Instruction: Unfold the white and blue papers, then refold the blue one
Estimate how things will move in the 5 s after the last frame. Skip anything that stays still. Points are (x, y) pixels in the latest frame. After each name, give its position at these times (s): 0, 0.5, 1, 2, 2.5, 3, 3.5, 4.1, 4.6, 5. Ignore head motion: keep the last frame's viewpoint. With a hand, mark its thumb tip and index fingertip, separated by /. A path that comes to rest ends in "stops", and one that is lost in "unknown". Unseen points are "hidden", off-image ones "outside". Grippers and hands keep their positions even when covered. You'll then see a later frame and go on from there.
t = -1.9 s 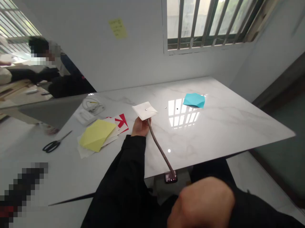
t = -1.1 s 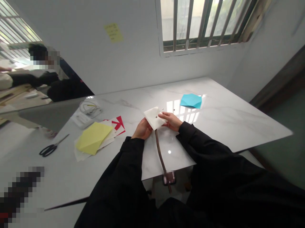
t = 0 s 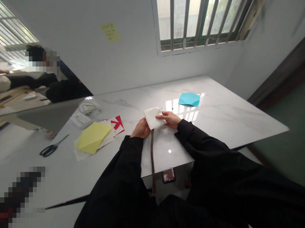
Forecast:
white paper: (154, 118) (154, 118) (155, 117) (155, 112) (154, 113) (154, 115) (153, 115) (153, 115) (154, 115) (164, 104)
brown wooden stick: (152, 161) (152, 160) (154, 161) (166, 147) stops
left hand: (155, 117)/(157, 113) (155, 117)/(157, 113) (153, 116)/(154, 115) (158, 119)/(157, 115) (155, 118)/(155, 115) (155, 118)/(154, 117) (155, 117)/(153, 116) (155, 117)/(153, 116) (153, 118)/(153, 118) (157, 117)/(157, 117)
right hand: (154, 117)/(155, 116) (154, 117)/(155, 116) (155, 117)/(156, 116) (156, 115)/(156, 112) (154, 115)/(155, 114) (154, 116)/(155, 116) (154, 117)/(154, 115) (154, 117)/(155, 115) (158, 117)/(158, 116) (167, 104)/(168, 105)

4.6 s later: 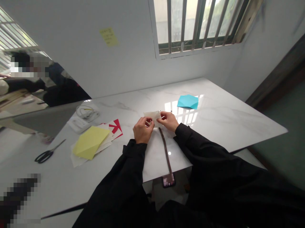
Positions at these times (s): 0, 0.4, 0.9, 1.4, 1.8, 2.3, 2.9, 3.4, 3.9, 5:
white paper: (153, 118) (163, 107) (171, 100) (160, 110) (154, 113) (154, 114) (153, 114) (152, 115) (153, 115) (158, 114)
left hand: (152, 121)/(152, 121) (156, 120)/(157, 120) (168, 118)/(170, 117) (154, 114)/(149, 107) (151, 116)/(145, 110) (148, 117)/(145, 109) (154, 114)/(145, 108) (146, 118)/(142, 108) (145, 114)/(143, 112) (151, 114)/(147, 113)
right hand: (157, 120)/(157, 119) (166, 107)/(167, 108) (175, 101)/(175, 101) (163, 106)/(167, 103) (157, 114)/(161, 103) (162, 110)/(160, 108) (155, 116)/(155, 113) (156, 113)/(157, 113) (157, 112)/(157, 113) (160, 109)/(161, 111)

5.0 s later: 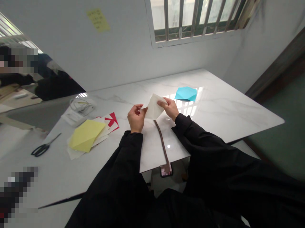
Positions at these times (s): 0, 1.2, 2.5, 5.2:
white paper: (154, 107) (148, 106) (148, 109) (88, 130)
left hand: (147, 106)/(144, 106) (141, 104)/(141, 105) (139, 102)/(139, 112) (104, 129)/(103, 125)
right hand: (157, 101)/(157, 103) (157, 101)/(157, 101) (155, 100)/(157, 104) (183, 101)/(185, 97)

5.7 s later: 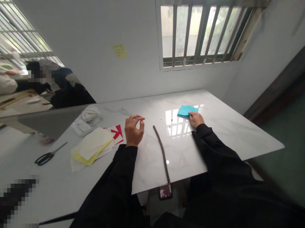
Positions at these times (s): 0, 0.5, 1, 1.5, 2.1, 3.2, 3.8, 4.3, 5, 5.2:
blue paper: (188, 111) (189, 101) (155, 112) (149, 124) (153, 118) (156, 117) stops
left hand: (142, 121)/(145, 121) (142, 123)/(145, 122) (137, 116)/(146, 115) (149, 124)/(144, 120) (128, 117)/(145, 115) (146, 121)/(141, 113) (156, 127)/(147, 115) (151, 123)/(140, 114) (145, 118)/(149, 119) (143, 117)/(149, 119)
right hand: (191, 115)/(188, 113) (197, 104)/(194, 102) (165, 111)/(163, 114) (163, 117)/(162, 111) (160, 122)/(159, 122) (160, 122)/(160, 122) (160, 121)/(162, 124) (159, 121)/(160, 126) stops

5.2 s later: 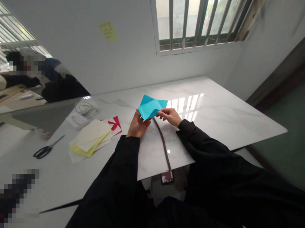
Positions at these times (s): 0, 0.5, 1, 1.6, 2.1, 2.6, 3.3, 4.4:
left hand: (139, 107)/(146, 109) (144, 113)/(143, 108) (148, 116)/(140, 106) (145, 115)/(142, 107) (136, 110)/(140, 103) (149, 112)/(152, 111) (151, 112)/(150, 115) (154, 113)/(152, 118)
right hand: (156, 112)/(157, 116) (155, 116)/(156, 117) (154, 119)/(154, 119) (155, 116)/(157, 118) (156, 112)/(159, 117) (157, 113)/(159, 104) (158, 111)/(161, 105) (153, 117)/(158, 119)

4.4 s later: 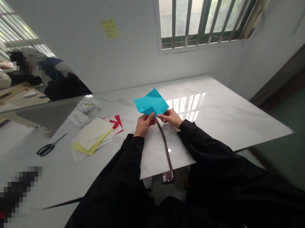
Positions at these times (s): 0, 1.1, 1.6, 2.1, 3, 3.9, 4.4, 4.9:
blue paper: (152, 103) (153, 106) (153, 105) (153, 106) (146, 103) (164, 111) (165, 125) (165, 122)
brown wooden stick: (166, 143) (166, 143) (166, 143) (166, 143) (162, 143) (132, 129) stops
left hand: (155, 112)/(153, 117) (150, 108)/(152, 114) (157, 114)/(155, 113) (159, 117)/(156, 115) (141, 110)/(137, 111) (156, 113)/(153, 115) (155, 124)/(154, 121) (153, 130)/(156, 119)
right hand: (154, 116)/(159, 118) (161, 106)/(160, 108) (159, 109)/(165, 112) (158, 111)/(165, 114) (155, 128)/(154, 127) unknown

